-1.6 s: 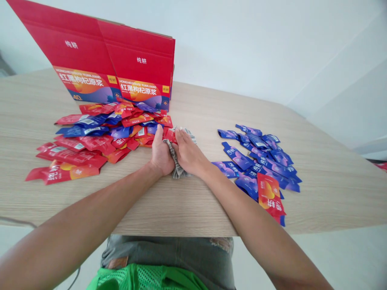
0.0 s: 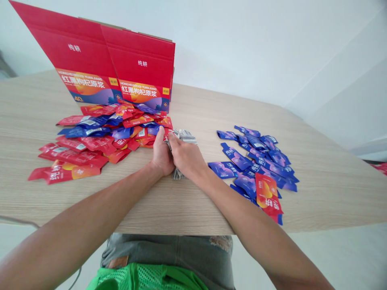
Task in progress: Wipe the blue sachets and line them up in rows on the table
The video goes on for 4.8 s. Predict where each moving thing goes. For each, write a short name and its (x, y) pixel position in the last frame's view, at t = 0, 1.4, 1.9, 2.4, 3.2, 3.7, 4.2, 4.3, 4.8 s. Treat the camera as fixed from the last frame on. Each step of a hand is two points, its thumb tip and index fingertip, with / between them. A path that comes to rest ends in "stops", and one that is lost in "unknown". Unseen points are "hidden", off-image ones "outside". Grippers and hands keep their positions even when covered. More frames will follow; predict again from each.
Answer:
grey striped cloth: (183, 142) (184, 160) (184, 162) (184, 164) (190, 156) (190, 156) (189, 156) (189, 155) (185, 163)
red sachet: (169, 137) (147, 110) (125, 111) (127, 107) stops
blue sachet: hidden hidden hidden hidden hidden hidden hidden (228, 121) (181, 131)
right hand: (173, 146)/(166, 135) (143, 107)/(145, 106) (125, 104)/(129, 104) (138, 112)/(141, 104) (234, 145)/(247, 143) (232, 139)/(237, 134) unknown

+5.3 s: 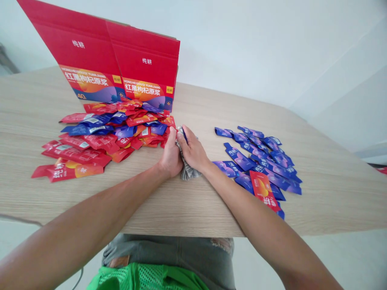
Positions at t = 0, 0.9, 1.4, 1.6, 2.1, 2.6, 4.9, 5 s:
grey striped cloth: (187, 167) (186, 162) (183, 163) (188, 141) (184, 163) (187, 146) (188, 154) (188, 154)
blue sachet: (184, 135) (189, 134) (183, 132) (176, 137) (184, 136) (175, 134) (192, 121) (186, 117)
left hand: (174, 129)/(193, 124) (173, 123)/(194, 120) (170, 125)/(190, 123) (166, 125)/(183, 126) (172, 125)/(193, 122) (168, 124)/(187, 123) (171, 126)/(193, 123) (172, 127)/(193, 124)
right hand: (176, 132)/(178, 124) (193, 129)/(189, 116) (173, 140)/(178, 128) (173, 145)/(172, 127) (186, 137)/(185, 128) (175, 144)/(173, 132) (193, 118)/(190, 108) (190, 116)/(187, 107)

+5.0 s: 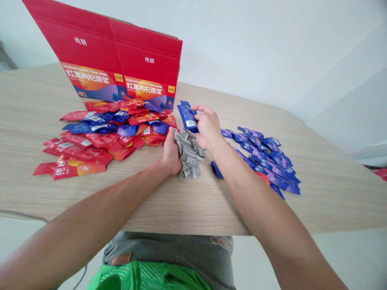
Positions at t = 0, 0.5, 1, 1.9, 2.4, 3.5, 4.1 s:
grey striped cloth: (189, 153) (186, 168) (186, 169) (193, 149) hidden (193, 153) (193, 153)
blue sachet: (188, 117) (147, 113) (142, 112) (142, 130) (147, 129) (150, 128) (150, 128)
blue sachet: (245, 159) (245, 159) (245, 159) (245, 159) (245, 159) (226, 155) (216, 124)
left hand: (174, 126)/(195, 123) (180, 128)/(192, 130) (180, 130)/(187, 134) (176, 128)/(185, 127) unknown
right hand: (192, 116)/(189, 107) (149, 106)/(155, 101) (140, 114)/(141, 115) (148, 136)/(147, 124) (152, 136)/(155, 122) (225, 162)/(227, 152) (217, 121)/(215, 121)

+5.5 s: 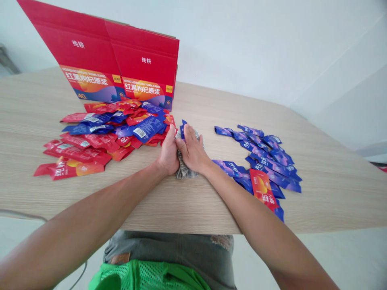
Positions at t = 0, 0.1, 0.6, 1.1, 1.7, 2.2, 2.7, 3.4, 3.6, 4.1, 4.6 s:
blue sachet: (184, 130) (185, 129) (187, 129) (187, 132) (180, 134) (180, 136) (182, 135) (177, 128) (177, 127) (179, 137) (183, 133)
right hand: (175, 137)/(182, 124) (178, 135)/(184, 123) (182, 137)/(182, 124) (190, 129)/(189, 116) (176, 139)/(176, 127) (184, 136)/(174, 127) (189, 136)/(184, 128) (186, 139)/(180, 131) (186, 140)/(180, 130) (184, 137)/(176, 133) (184, 138)/(181, 135)

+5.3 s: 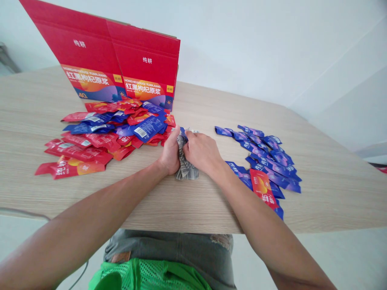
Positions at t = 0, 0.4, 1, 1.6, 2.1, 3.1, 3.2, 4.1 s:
grey striped cloth: (186, 163) (189, 162) (192, 164) (191, 164) (195, 158) (195, 159) (195, 159) (197, 147)
blue sachet: (184, 135) (187, 129) (177, 131) (175, 135) stops
blue sachet: (234, 168) (234, 168) (234, 168) (234, 168) (234, 168) (216, 165) (216, 164) (188, 136)
left hand: (181, 123)/(197, 127) (177, 124)/(196, 124) (190, 131)/(202, 128) (191, 132)/(205, 133) (190, 134)/(207, 137) (191, 134)/(209, 135) (190, 134)/(208, 135) (174, 130)/(191, 127)
right hand: (187, 143)/(185, 136) (191, 121)/(189, 111) (180, 124)/(188, 113) (188, 132)/(195, 122) (230, 166)/(239, 152) (213, 170)/(209, 164) (216, 168)/(210, 164) (168, 154)/(170, 134)

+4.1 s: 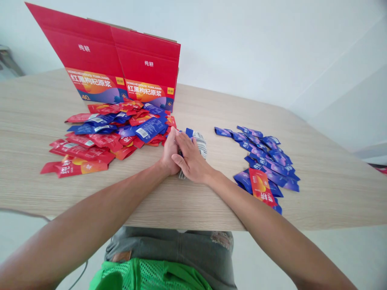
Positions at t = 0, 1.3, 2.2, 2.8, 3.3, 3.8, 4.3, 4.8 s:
grey striped cloth: (197, 147) (193, 164) (189, 162) (193, 155) (189, 161) (188, 160) (190, 162) (191, 164)
blue sachet: (189, 135) (201, 132) (190, 132) (180, 135) (186, 134) (186, 134) (192, 130) (196, 131)
left hand: (174, 130)/(191, 127) (192, 130)/(210, 128) (178, 125)/(197, 123) (175, 124)/(191, 128) (180, 127)/(199, 128) (180, 127)/(199, 128) (182, 126)/(200, 127) (186, 126)/(204, 127)
right hand: (169, 154)/(170, 135) (194, 130)/(199, 119) (197, 132)/(196, 119) (175, 144)/(174, 132) (189, 139)/(182, 131) (191, 142)/(182, 130) (180, 143)/(186, 127) (186, 138)/(196, 121)

